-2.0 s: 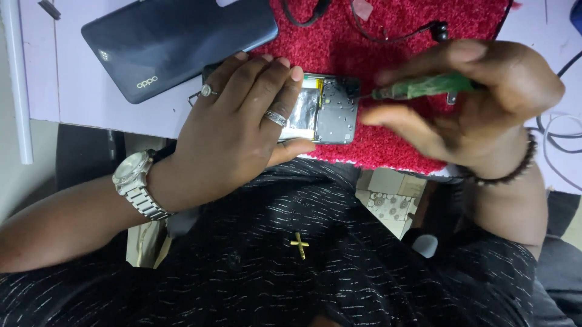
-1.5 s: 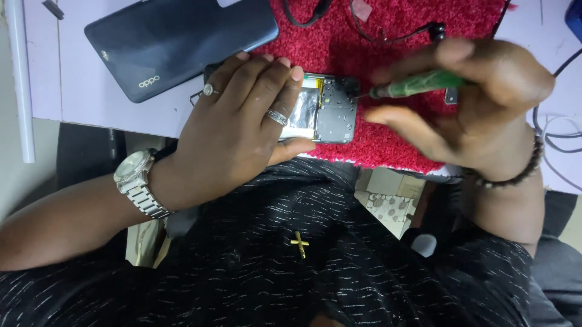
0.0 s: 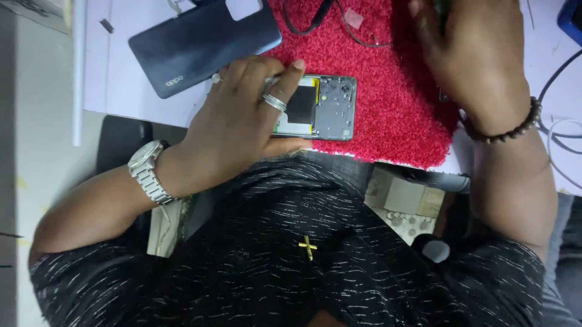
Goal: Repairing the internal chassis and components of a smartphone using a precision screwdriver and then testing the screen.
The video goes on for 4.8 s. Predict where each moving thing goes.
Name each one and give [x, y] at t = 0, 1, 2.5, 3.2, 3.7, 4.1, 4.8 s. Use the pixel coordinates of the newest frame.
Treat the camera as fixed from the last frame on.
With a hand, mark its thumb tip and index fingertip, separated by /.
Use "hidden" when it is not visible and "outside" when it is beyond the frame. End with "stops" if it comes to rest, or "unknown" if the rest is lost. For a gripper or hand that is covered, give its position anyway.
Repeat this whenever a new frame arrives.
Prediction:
smartphone with back cover removed: [286, 106] [295, 62] [293, 79] [253, 68] [256, 69] [255, 70] [267, 73]
green precision screwdriver: [442, 13] [387, 23] stops
small white square tab: hidden [311, 90] [348, 57] stops
left hand: [310, 147]/[297, 66] [242, 67]/[322, 46] [299, 110]/[325, 79] [186, 58]/[288, 47] [186, 68]/[296, 56] [176, 71]/[296, 65] [196, 71]/[268, 42]
right hand: [420, 3]/outside [320, 102]/[339, 75] [350, 67]/[365, 31] [316, 125]/[306, 54] [325, 124]/[307, 58] [317, 131]/[304, 59] [322, 141]/[313, 69]

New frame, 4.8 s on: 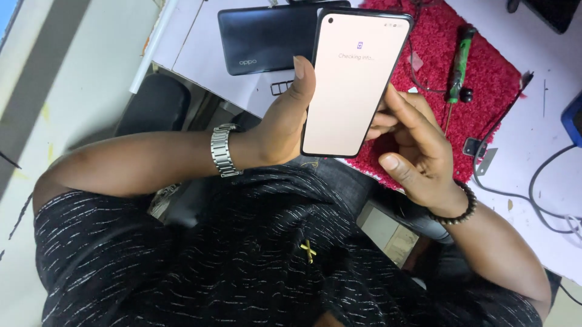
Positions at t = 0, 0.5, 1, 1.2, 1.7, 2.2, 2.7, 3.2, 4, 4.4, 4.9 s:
left hand: [299, 63]/[349, 57] [297, 70]/[350, 69] [353, 113]/[369, 87] [353, 122]/[369, 86] [353, 128]/[373, 86] [357, 127]/[376, 87] [357, 135]/[367, 79] [331, 70]/[392, 80] [323, 78]/[374, 83] [318, 76]/[364, 82] [319, 74]/[369, 87]
right hand: [385, 158]/[393, 92] [374, 163]/[390, 93] [370, 165]/[393, 95] [370, 160]/[413, 84] [368, 162]/[406, 86] [368, 163]/[401, 89] [366, 149]/[393, 75] [369, 146]/[401, 69] [369, 149]/[399, 74] [369, 151]/[398, 73] [366, 153]/[398, 76]

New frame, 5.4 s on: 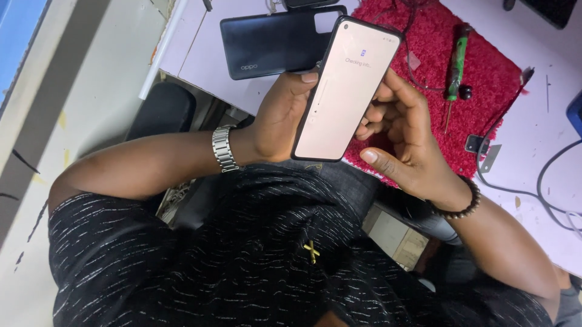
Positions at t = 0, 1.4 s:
left hand: [315, 75]/[367, 85] [322, 82]/[378, 76]

